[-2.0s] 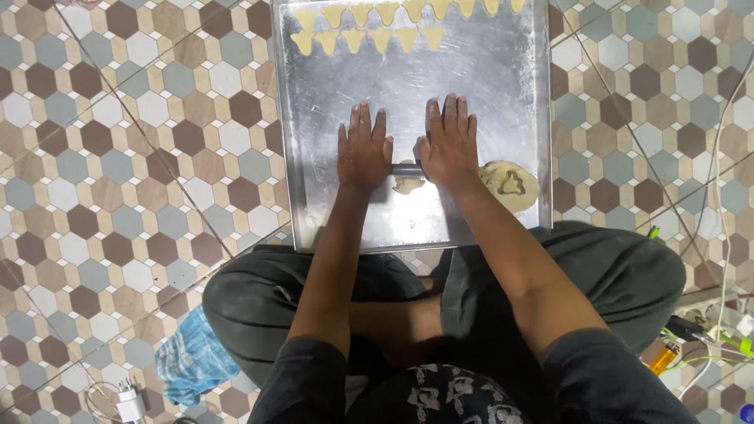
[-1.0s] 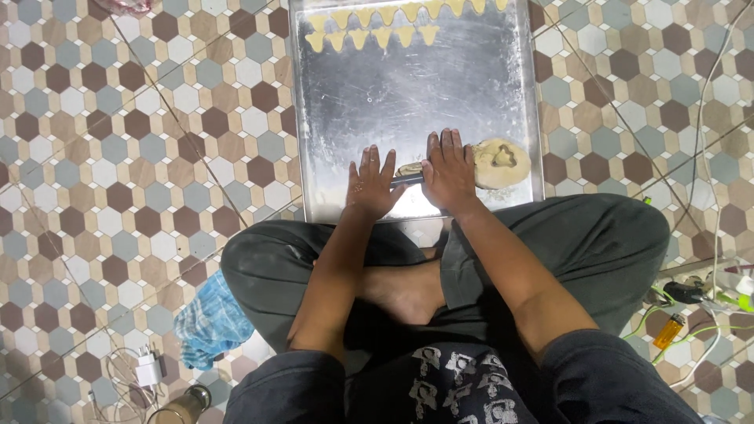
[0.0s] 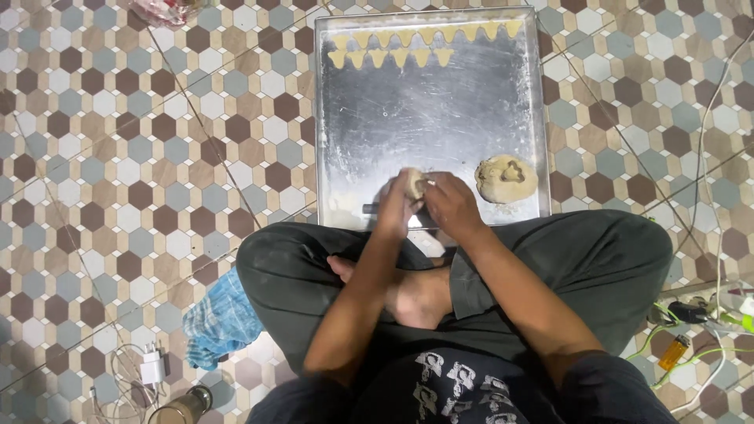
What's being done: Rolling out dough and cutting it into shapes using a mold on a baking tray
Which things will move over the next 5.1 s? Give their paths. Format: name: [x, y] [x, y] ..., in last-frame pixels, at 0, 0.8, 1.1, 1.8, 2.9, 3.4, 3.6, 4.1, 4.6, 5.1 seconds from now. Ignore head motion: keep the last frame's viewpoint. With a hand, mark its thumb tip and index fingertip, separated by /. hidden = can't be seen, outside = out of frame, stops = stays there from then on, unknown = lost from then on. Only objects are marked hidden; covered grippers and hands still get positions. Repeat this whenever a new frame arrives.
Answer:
small piece of dough: [413, 184] [438, 180] [438, 180] [426, 175] [435, 183] [420, 191] [415, 192] [445, 180] [406, 193] [409, 184]
left hand: [403, 170]/[408, 178] [427, 176]/[437, 156] [438, 186]/[442, 168] [422, 175]/[429, 175] [429, 162]/[434, 184] [401, 165]/[425, 173] [413, 168]/[428, 173] [446, 184]/[445, 175] [397, 156]/[405, 185] [391, 154]/[405, 171]
right hand: [424, 189]/[422, 186] [435, 190]/[431, 179] [443, 187]/[436, 183] [425, 177]/[431, 187] [443, 171]/[433, 179] [410, 188]/[426, 208] [406, 185]/[421, 209] [476, 160]/[459, 166] [486, 162]/[473, 151] [441, 161]/[436, 155]

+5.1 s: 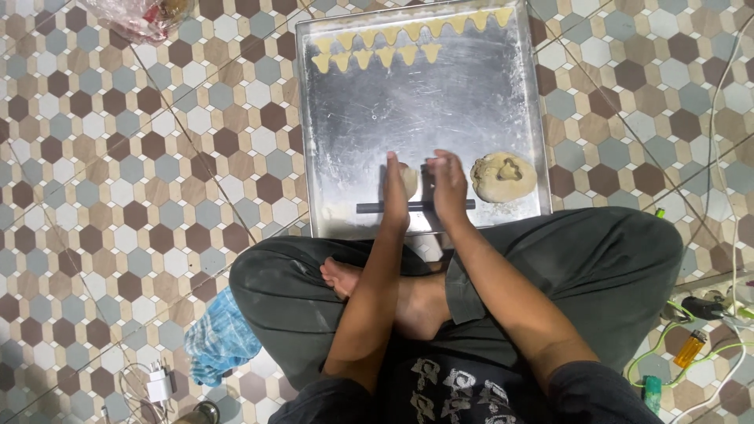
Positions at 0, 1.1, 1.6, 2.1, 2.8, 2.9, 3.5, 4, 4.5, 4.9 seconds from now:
thin dark rolling pin: [415, 206] [415, 206] [415, 206] [413, 205] [417, 197] [416, 197] [398, 209] [402, 210] [401, 211] [403, 182]
small piece of dough: [408, 181] [424, 170] [391, 185] [394, 173] [404, 161] [405, 161] [397, 162] [397, 183] [400, 176] [403, 171]
left hand: [387, 152]/[403, 168] [406, 163]/[421, 166] [372, 156]/[386, 176] [383, 144]/[393, 158] [421, 147]/[421, 171] [423, 148]/[420, 172] [412, 160]/[413, 148] [383, 153]/[403, 179] [413, 178]/[408, 158] [386, 162]/[375, 172]
right hand: [440, 156]/[434, 150] [419, 166]/[424, 167] [409, 176]/[419, 149] [418, 196]/[417, 183] [427, 200]/[424, 193] [427, 199]/[425, 194] [408, 221]/[415, 213] [407, 224]/[407, 209] [416, 217]/[412, 207] [416, 190]/[417, 175]

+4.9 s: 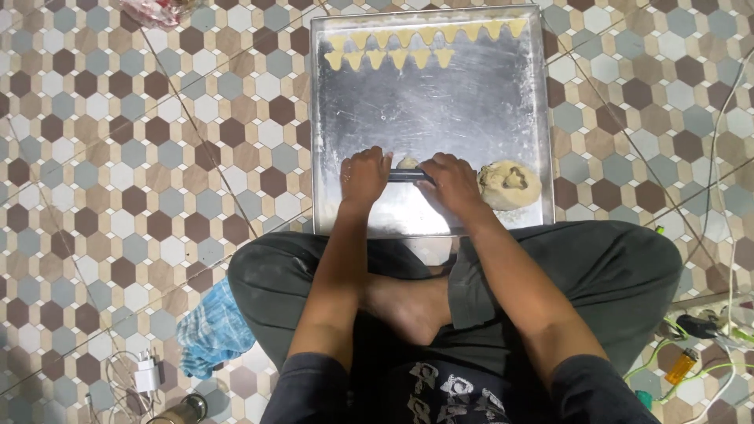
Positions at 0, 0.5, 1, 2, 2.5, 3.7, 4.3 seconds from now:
small piece of dough: [408, 165] [408, 164] [408, 167] [407, 173] [405, 174] [408, 167] [408, 183]
left hand: [390, 155]/[378, 163] [383, 154]/[377, 168] [387, 143]/[377, 126] [383, 159]/[375, 137] [383, 169]/[375, 149] [384, 146]/[376, 119] [387, 179]/[380, 159]
right hand: [420, 184]/[422, 170] [420, 149]/[430, 131] [422, 144]/[429, 119] [416, 150]/[430, 121] [418, 163]/[433, 135] [417, 132]/[435, 105] [424, 172]/[436, 146]

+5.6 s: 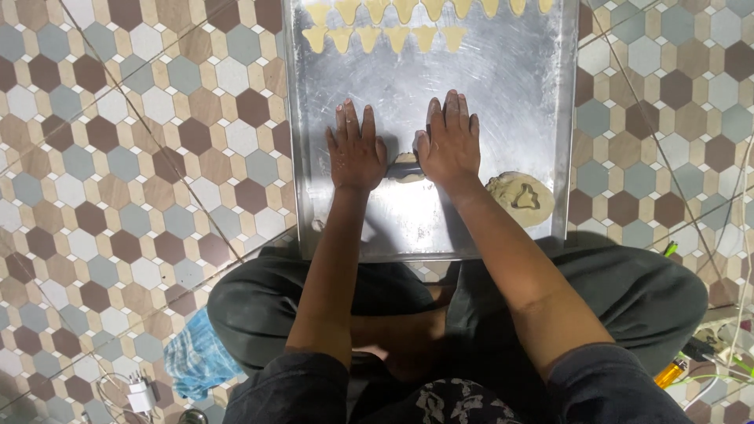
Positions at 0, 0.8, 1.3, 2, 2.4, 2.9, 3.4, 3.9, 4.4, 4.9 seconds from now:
thin dark rolling pin: [405, 168] [405, 159] [405, 151] [411, 181] [411, 196] [410, 193] [408, 182] [406, 175] [405, 164] [409, 176]
small piece of dough: [406, 167] [409, 167] [409, 158] [412, 181] [413, 188] [411, 187] [410, 181] [410, 175] [410, 169] [410, 175]
left hand: [378, 140]/[367, 107] [381, 121]/[364, 102] [378, 107]/[361, 84] [384, 164]/[369, 134] [384, 181]/[369, 154] [380, 171]/[365, 145] [381, 151]/[363, 123] [378, 134]/[358, 109] [372, 113]/[350, 90] [384, 144]/[363, 116]
right hand: [422, 133]/[435, 102] [425, 111]/[437, 104] [428, 101]/[444, 70] [432, 154]/[451, 123] [432, 183]/[453, 154] [429, 166]/[447, 134] [427, 146]/[447, 113] [425, 130]/[448, 96] [423, 107]/[450, 70] [427, 136]/[453, 101]

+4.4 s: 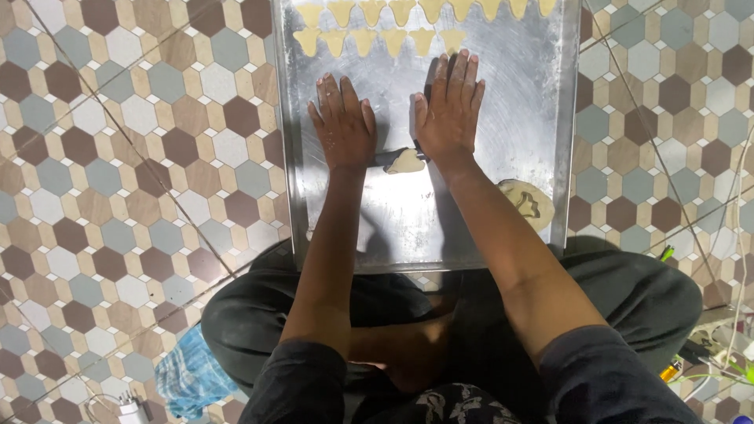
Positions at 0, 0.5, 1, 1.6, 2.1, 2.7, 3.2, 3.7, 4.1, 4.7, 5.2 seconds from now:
thin dark rolling pin: [399, 157] [403, 169] [409, 183] [407, 189] [407, 186] [405, 176] [406, 165] [406, 151] [407, 151] [411, 187] [410, 190]
small piece of dough: [405, 161] [405, 168] [409, 177] [406, 184] [406, 181] [406, 174] [409, 166] [412, 157] [410, 156] [408, 180] [406, 172]
left hand: [365, 103]/[341, 79] [378, 136]/[355, 106] [385, 169]/[370, 141] [380, 180]/[361, 152] [378, 162]/[362, 135] [375, 138]/[356, 116] [379, 115]/[356, 96] [375, 99]/[355, 80] [378, 110]/[359, 83] [389, 177]/[375, 150] [389, 191]/[370, 160]
right hand: [418, 96]/[447, 57] [423, 128]/[450, 91] [428, 168]/[452, 139] [427, 185]/[453, 151] [425, 156]/[442, 125] [424, 138]/[442, 103] [427, 117]/[450, 80] [423, 89]/[460, 50] [420, 93]/[457, 50] [430, 164]/[455, 134] [427, 190]/[452, 158]

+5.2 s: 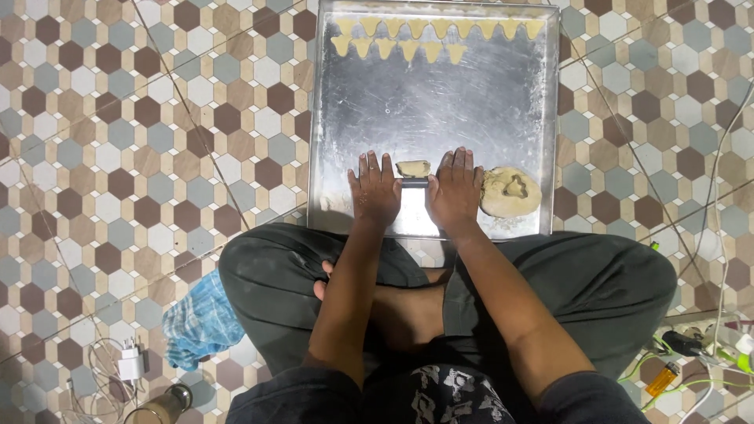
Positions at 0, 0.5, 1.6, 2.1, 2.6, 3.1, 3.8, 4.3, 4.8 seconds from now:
thin dark rolling pin: [415, 181] [417, 179] [415, 150] [414, 150] [415, 161] [413, 176] [415, 175] [415, 169] [415, 154]
left hand: [398, 184]/[385, 157] [401, 170]/[390, 146] [393, 119]/[378, 95] [391, 113]/[377, 90] [397, 149]/[386, 127] [400, 182]/[383, 153] [398, 175]/[386, 149] [397, 152]/[387, 128] [397, 122]/[383, 98]
right hand: [429, 177]/[449, 156] [432, 161]/[448, 138] [434, 104]/[451, 82] [431, 99]/[452, 75] [432, 131]/[451, 107] [428, 168]/[448, 148] [430, 171]/[448, 144] [430, 146]/[445, 120] [433, 117]/[452, 91]

